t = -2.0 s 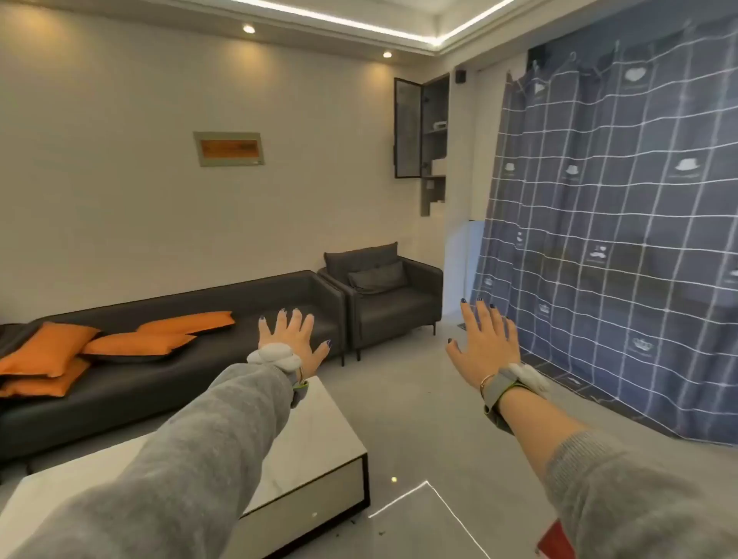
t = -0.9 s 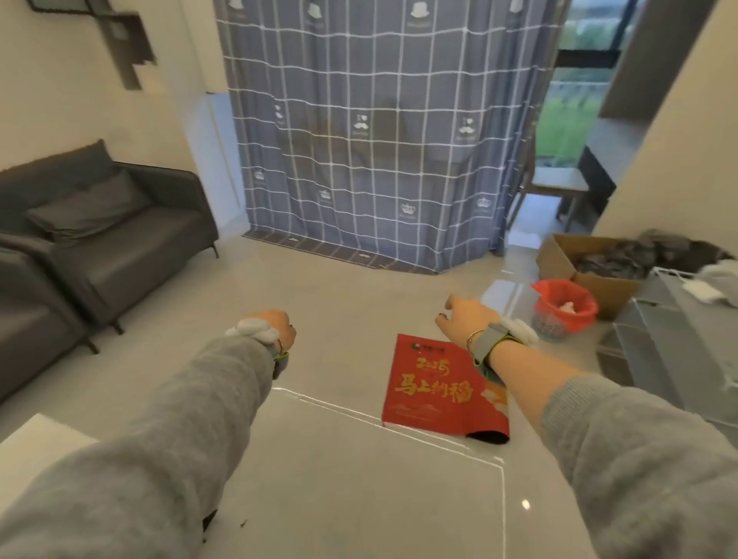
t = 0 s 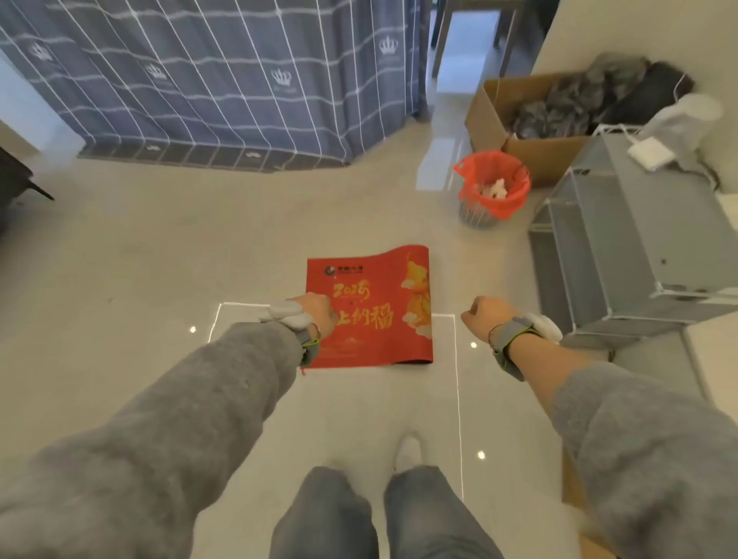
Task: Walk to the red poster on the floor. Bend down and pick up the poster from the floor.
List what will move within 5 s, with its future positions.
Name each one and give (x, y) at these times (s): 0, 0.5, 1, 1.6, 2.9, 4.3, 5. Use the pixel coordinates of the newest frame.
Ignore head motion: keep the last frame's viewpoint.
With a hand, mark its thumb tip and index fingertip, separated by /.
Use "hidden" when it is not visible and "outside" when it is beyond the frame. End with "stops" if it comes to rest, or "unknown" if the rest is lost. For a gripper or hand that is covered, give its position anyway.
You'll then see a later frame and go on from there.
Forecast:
red New Year poster mat: (369, 309) (369, 309) (369, 309) (369, 309) (387, 300) (380, 308) (382, 312)
left hand: (333, 307)/(321, 318) (340, 322)/(331, 331) (356, 346)/(348, 357) (404, 347)/(405, 360) (408, 338)/(406, 343) (396, 345)/(393, 347) (401, 350)/(400, 349)
right hand: (468, 310)/(476, 316) (452, 323)/(457, 331) (437, 353)/(438, 361) (441, 365)/(438, 367) (465, 329)/(468, 333) (430, 313)/(425, 306) (433, 343)/(430, 350)

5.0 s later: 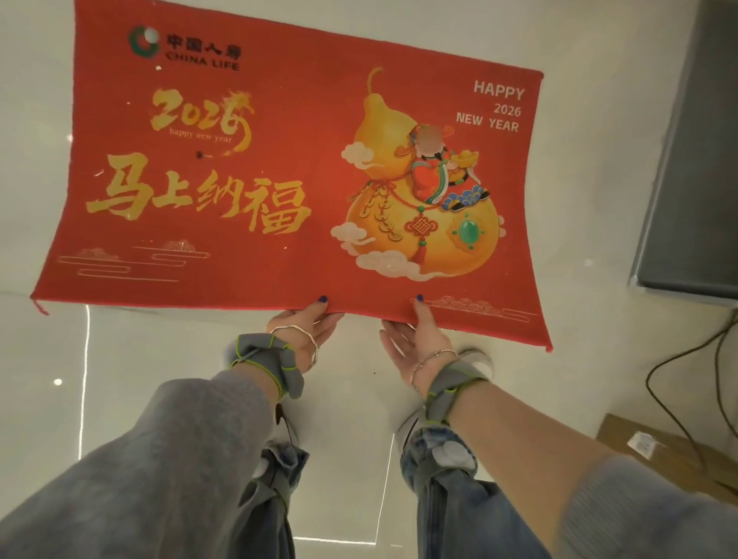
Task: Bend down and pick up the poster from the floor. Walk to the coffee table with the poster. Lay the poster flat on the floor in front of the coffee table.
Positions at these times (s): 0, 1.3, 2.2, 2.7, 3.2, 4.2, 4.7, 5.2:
red New Year poster mat: (306, 179) (236, 244) outside outside hidden hidden outside outside
left hand: (326, 304)/(322, 305) outside unknown
right hand: (410, 296)/(400, 313) (476, 295)/(461, 313) unknown

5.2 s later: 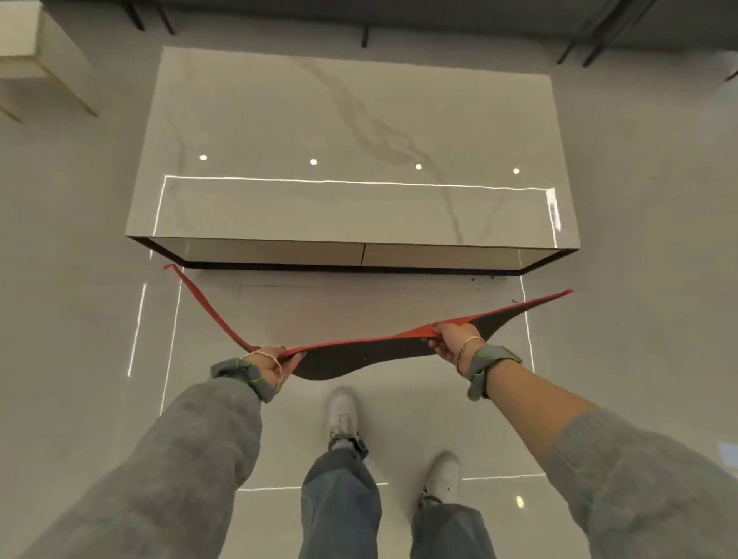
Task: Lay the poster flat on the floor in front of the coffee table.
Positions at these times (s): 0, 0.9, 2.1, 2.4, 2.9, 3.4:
red New Year poster mat: (363, 352) (367, 347) (368, 361) (365, 366) (362, 366) (363, 372)
left hand: (290, 351)/(296, 345) (329, 385)/(332, 387) (332, 420)/(336, 424) (333, 425)/(336, 427) (335, 433)/(338, 435) (342, 451)/(339, 445)
right hand: (436, 330)/(431, 335) (427, 387)/(428, 381) (421, 412)/(420, 419) (419, 418)/(418, 426) (415, 422)/(414, 430) (414, 430)/(413, 437)

